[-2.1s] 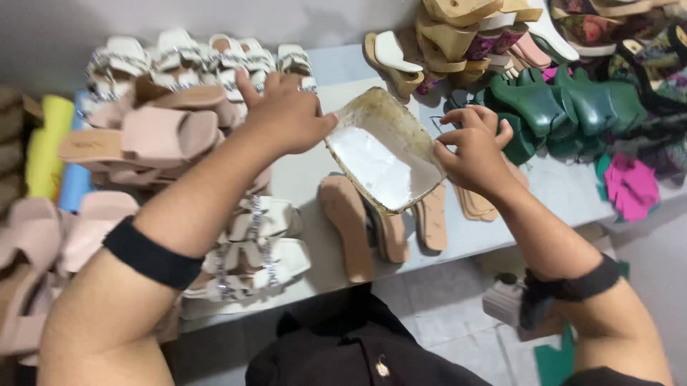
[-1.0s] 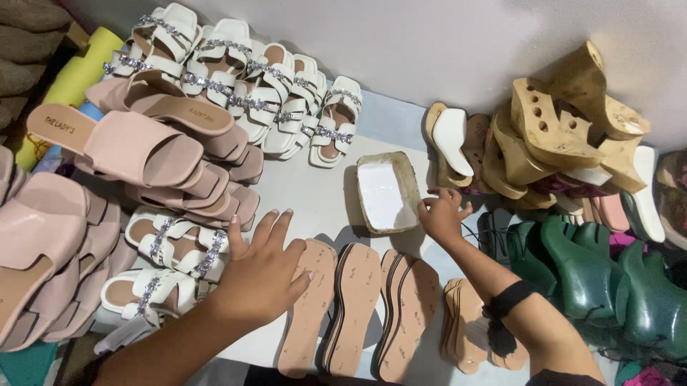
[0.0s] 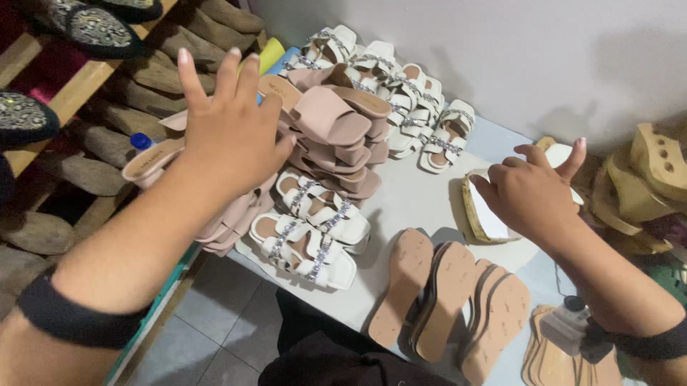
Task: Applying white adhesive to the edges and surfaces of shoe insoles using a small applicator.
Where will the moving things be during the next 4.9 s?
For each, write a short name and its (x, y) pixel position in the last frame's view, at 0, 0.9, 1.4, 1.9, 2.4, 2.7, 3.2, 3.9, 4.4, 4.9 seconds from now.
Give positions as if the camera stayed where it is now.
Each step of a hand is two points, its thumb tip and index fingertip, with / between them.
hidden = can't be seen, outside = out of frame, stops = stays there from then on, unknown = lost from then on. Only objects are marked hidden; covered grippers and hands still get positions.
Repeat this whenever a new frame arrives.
small round sponge applicator: hidden hidden hidden hidden (320, 36) (359, 117) (532, 348) outside hidden hidden
stack of tan insoles: (400, 285) (400, 285) (400, 285) (400, 285) (400, 285) (400, 285) (400, 285) (400, 285) (400, 285) (422, 265)
left hand: (289, 145)/(274, 101) (331, 61)/(334, 46) (322, 67)/(326, 58) (301, 86)/(315, 62) (313, 28)/(310, 19) (347, 122)/(343, 112) (368, 367)/(382, 347) outside/(337, 381) (426, 348)/(442, 320) (417, 299)/(410, 261)
right hand: (479, 181)/(500, 187) (342, 143)/(346, 103) (342, 148)/(344, 108) (344, 148)/(346, 109) (345, 121)/(360, 87) (361, 141)/(375, 113) (522, 380)/(531, 370) outside outside (544, 350)/(534, 336)

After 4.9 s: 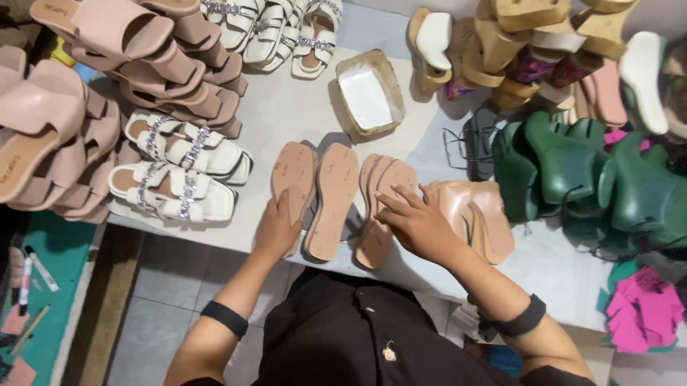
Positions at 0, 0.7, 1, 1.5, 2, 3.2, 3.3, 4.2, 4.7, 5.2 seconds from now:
stack of tan insoles: (291, 188) (290, 181) (284, 173) (290, 178) (258, 176) stops
stack of tan insoles: (333, 200) (335, 189) (330, 196) (330, 197) (341, 181) (369, 207) (367, 203) hidden hidden hidden
insole with gray and tan sides: hidden hidden hidden hidden (304, 161) (329, 190) (320, 166) (251, 189) (276, 176) (242, 162)
gray insole: hidden hidden hidden hidden hidden (319, 207) (319, 207) (327, 165) (301, 141) (271, 174)
left hand: (301, 222)/(284, 189) (304, 225)/(280, 181) (321, 219)/(309, 189) (305, 217)/(275, 182) (288, 218)/(243, 189) (317, 212)/(335, 171) (317, 193)/(311, 137) (254, 178)/(261, 170) (272, 163)/(286, 160) (279, 179)/(288, 169)
right hand: (392, 226)/(379, 216) (336, 229)/(316, 217) (393, 197)/(388, 180) (358, 217)/(333, 196) (339, 227)/(329, 221) (386, 199)/(347, 177) (380, 182)/(355, 154) (346, 185)/(356, 171) (332, 180)/(332, 172) (300, 206)/(308, 202)

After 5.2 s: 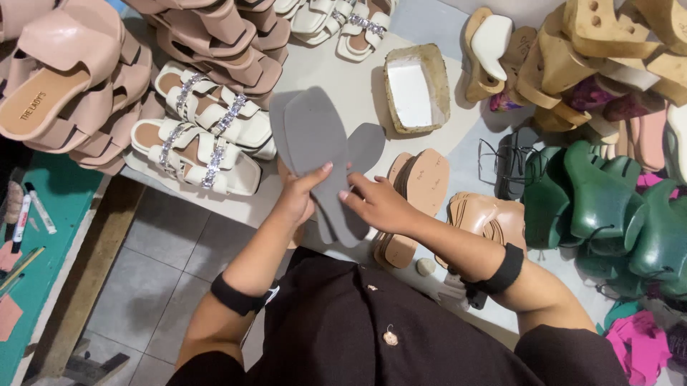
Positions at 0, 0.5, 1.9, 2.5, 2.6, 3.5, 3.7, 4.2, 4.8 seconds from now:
stack of tan insoles: (309, 160) (309, 160) (309, 160) (309, 160) (309, 160) (309, 160) (297, 173) (302, 176) (305, 181)
insole with gray and tan sides: (286, 139) (260, 196) (325, 142) (292, 161) (280, 169) (305, 197) (359, 178) (371, 183) (349, 191)
gray insole: (324, 161) (272, 190) (399, 162) (361, 178) (362, 162) (339, 66) stops
gray insole: (364, 150) (345, 179) (360, 174) (341, 187) (340, 177) (321, 99) stops
left hand: (327, 166)/(333, 154) (279, 190)/(281, 179) (337, 137)/(332, 137) (302, 151)/(297, 146) (289, 165)/(285, 162) (296, 165)/(289, 143) (306, 183)/(291, 173) (317, 217)/(288, 191) (299, 196)/(290, 200)
right hand: (342, 197)/(348, 192) (370, 158)/(345, 139) (425, 149)/(418, 142) (374, 153)/(368, 139) (370, 133)/(362, 126) (316, 153)/(306, 122) (370, 139)/(363, 124) (378, 137)/(374, 126) (361, 140)/(370, 136)

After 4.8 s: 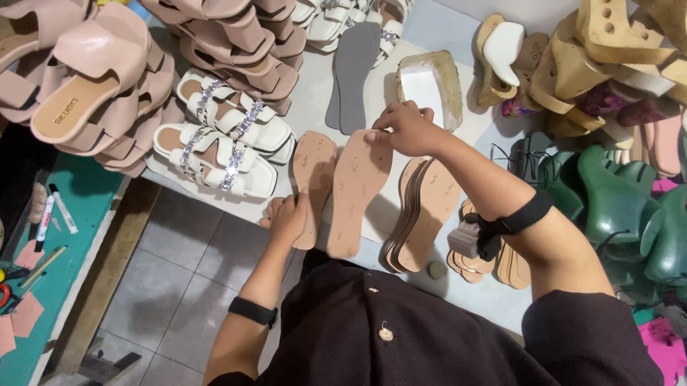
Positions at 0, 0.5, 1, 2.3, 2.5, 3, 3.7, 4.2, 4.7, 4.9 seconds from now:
stack of tan insoles: (312, 180) (323, 181) (302, 188) (367, 161) (372, 161) (371, 176) (337, 172) stops
insole with gray and tan sides: (356, 191) (377, 173) (371, 129) (430, 182) (430, 183) (416, 199) (372, 84) (344, 99) stops
left hand: (306, 195)/(297, 199) (321, 216)/(297, 193) (314, 217)/(295, 206) (361, 192)/(345, 173) (361, 187)/(349, 174) (357, 188)/(348, 190) (332, 179)/(313, 155) (336, 193)/(317, 169) (332, 210)/(314, 191) (334, 209)/(315, 187)
right hand: (369, 140)/(378, 137) (388, 129)/(392, 123) (398, 110)/(391, 115) (479, 156)/(475, 151) (482, 142)/(477, 141) (459, 155)/(456, 155) (399, 14)/(403, 17) outside/(365, 12) (405, 92)/(402, 86) (456, 136)/(457, 122)

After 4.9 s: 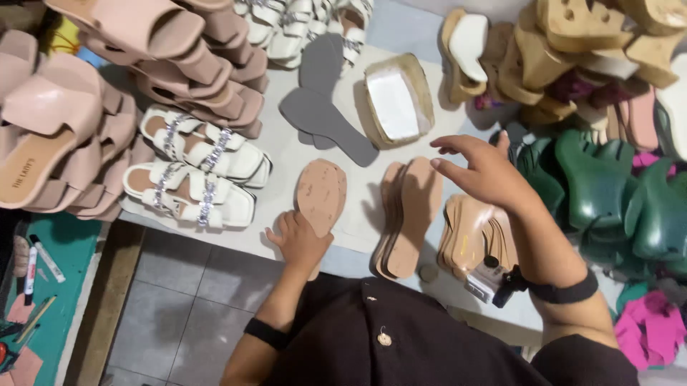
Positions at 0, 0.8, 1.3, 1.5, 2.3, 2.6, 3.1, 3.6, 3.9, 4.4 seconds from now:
stack of tan insoles: (320, 204) (320, 215) (369, 207) (363, 210) (378, 204) (380, 205) (377, 211) (374, 211) (366, 242) (366, 242)
stack of tan insoles: (408, 218) (419, 227) (400, 225) stops
left hand: (326, 237)/(306, 217) (325, 239)/(307, 233) (352, 249)/(354, 231) (357, 259)/(335, 226) (299, 242)/(285, 226) (330, 262)/(320, 240) (341, 268)/(317, 243) (313, 242)/(296, 226) (313, 247)/(293, 222) (328, 247)/(317, 222)
right hand: (436, 163)/(436, 147) (426, 251)/(423, 233) (350, 256)/(359, 235) (362, 261)/(371, 240) (336, 258)/(347, 230) (338, 259)/(348, 231) (354, 267)/(363, 240) (350, 267)/(356, 236) (344, 217)/(368, 177) (354, 192)/(363, 173)

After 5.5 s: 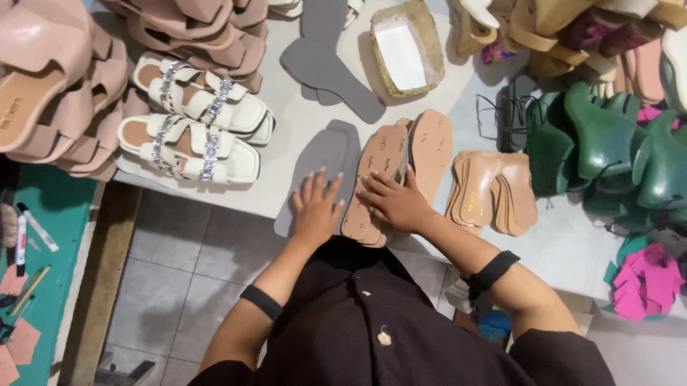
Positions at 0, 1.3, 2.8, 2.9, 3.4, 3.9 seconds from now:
stack of tan insoles: (376, 177) (369, 158) (374, 132) (394, 141) (440, 179) (456, 171)
stack of tan insoles: (426, 155) (433, 146) (431, 164) (471, 169) (547, 240) (567, 219)
left hand: (340, 202)/(332, 173) (380, 194)/(349, 174) (385, 178)/(355, 144) (401, 187)/(372, 145) (449, 205)/(433, 188) (467, 210)/(445, 182)
right hand: (373, 211)/(361, 193) (390, 169)/(444, 143) (409, 179)/(430, 178) (441, 193)/(457, 182) (514, 254)/(517, 234) (525, 224)/(569, 197)

